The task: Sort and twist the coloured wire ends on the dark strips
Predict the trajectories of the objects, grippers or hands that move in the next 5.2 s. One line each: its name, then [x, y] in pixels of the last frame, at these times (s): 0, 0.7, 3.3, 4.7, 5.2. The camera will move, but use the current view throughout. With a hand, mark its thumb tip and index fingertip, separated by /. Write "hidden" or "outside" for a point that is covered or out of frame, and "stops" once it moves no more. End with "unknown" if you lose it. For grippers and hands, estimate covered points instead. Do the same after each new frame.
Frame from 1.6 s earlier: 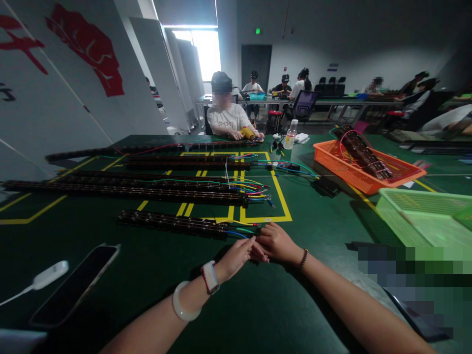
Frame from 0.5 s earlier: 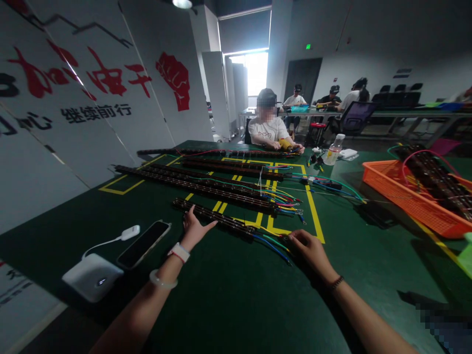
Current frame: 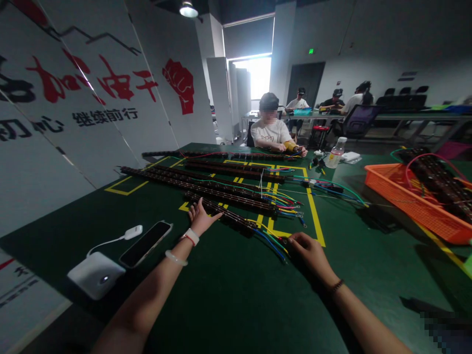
short dark strip bundle with coloured wires: [220, 213] [227, 205] [231, 199] [222, 199] [222, 199]
long dark strip bundle with coloured wires: hidden hidden [212, 161] [179, 211] [183, 212]
left hand: [221, 214]/[200, 199] [226, 207]/[202, 196] [208, 191]/[204, 188] [178, 207]/[190, 211] unknown
right hand: [290, 240]/[290, 243] [294, 222]/[293, 223] [264, 154]/[272, 153] [251, 229]/[256, 234] [259, 241]/[262, 247]

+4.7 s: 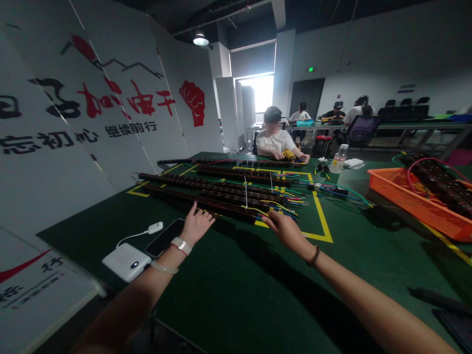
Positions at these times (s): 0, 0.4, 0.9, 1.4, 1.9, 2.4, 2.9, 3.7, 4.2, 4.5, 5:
right hand: [263, 218]/[267, 224] [269, 234]/[273, 240] [275, 235]/[277, 241] [276, 236]/[281, 242] [277, 238]/[280, 242] [276, 245]/[272, 237] [285, 238]/[292, 243] [282, 243]/[283, 253] [282, 241]/[280, 250] [280, 244]/[282, 251] [287, 247]/[281, 241]

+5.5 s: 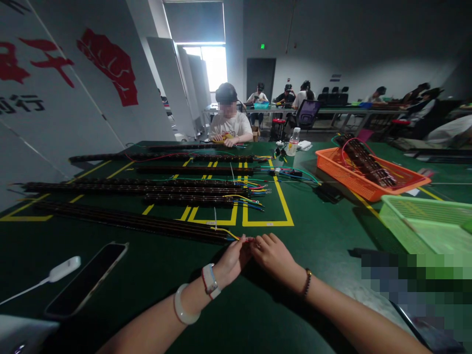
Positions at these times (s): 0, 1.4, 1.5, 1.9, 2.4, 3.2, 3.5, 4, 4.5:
left hand: [248, 236]/[251, 239] [247, 235]/[251, 241] [247, 235]/[251, 241] [246, 235]/[252, 242] [247, 235]/[255, 241] [246, 235]/[251, 245] [246, 235]/[252, 244] [245, 235]/[252, 242] [257, 243]/[261, 249]
right hand: [255, 252]/[251, 247] [262, 225]/[258, 226] [262, 227]/[258, 227] [260, 265]/[264, 254] [262, 237]/[269, 240] [259, 239]/[268, 241] [270, 233]/[277, 246] [254, 268]/[263, 279] [265, 248]/[274, 260]

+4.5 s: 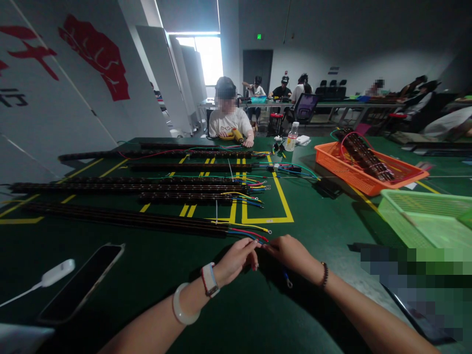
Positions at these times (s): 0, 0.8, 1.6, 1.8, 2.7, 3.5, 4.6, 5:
left hand: [257, 241]/[262, 247] [261, 248]/[253, 262] [252, 236]/[259, 254] [249, 232]/[263, 243] [247, 232]/[253, 233] [247, 231]/[257, 231] [250, 234]/[258, 235] [249, 234]/[256, 235]
right hand: [265, 245]/[275, 256] [265, 217]/[266, 219] [251, 238]/[252, 239] [249, 236]/[254, 238] [254, 237]/[256, 235] [254, 243]/[256, 251] [258, 255]/[259, 245] [266, 259]/[260, 251]

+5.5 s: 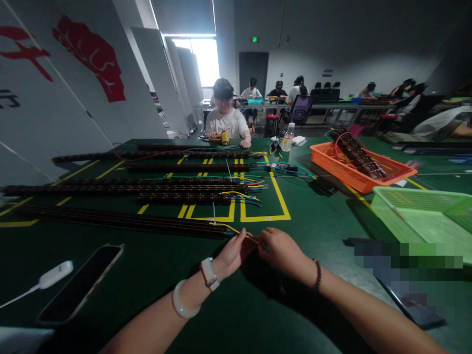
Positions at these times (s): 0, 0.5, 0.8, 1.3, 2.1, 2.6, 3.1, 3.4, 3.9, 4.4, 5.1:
right hand: [262, 247]/[260, 245] [264, 216]/[262, 217] [261, 217]/[260, 217] [265, 235]/[265, 232] [263, 234]/[267, 235] [262, 236]/[267, 237] [265, 233]/[265, 234] [261, 237]/[265, 236] [263, 237]/[262, 237] [263, 236]/[267, 238] [257, 266]/[265, 274]

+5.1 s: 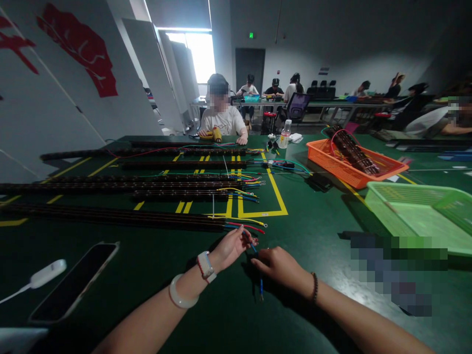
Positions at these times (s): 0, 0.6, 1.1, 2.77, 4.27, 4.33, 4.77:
left hand: [244, 226]/[248, 234] [250, 230]/[257, 249] [252, 233]/[257, 251] unknown
right hand: [254, 260]/[263, 268] [265, 243]/[274, 252] [262, 212]/[263, 217] [243, 241]/[240, 231] [249, 233]/[251, 235] [251, 233]/[250, 235] [250, 233]/[248, 230]

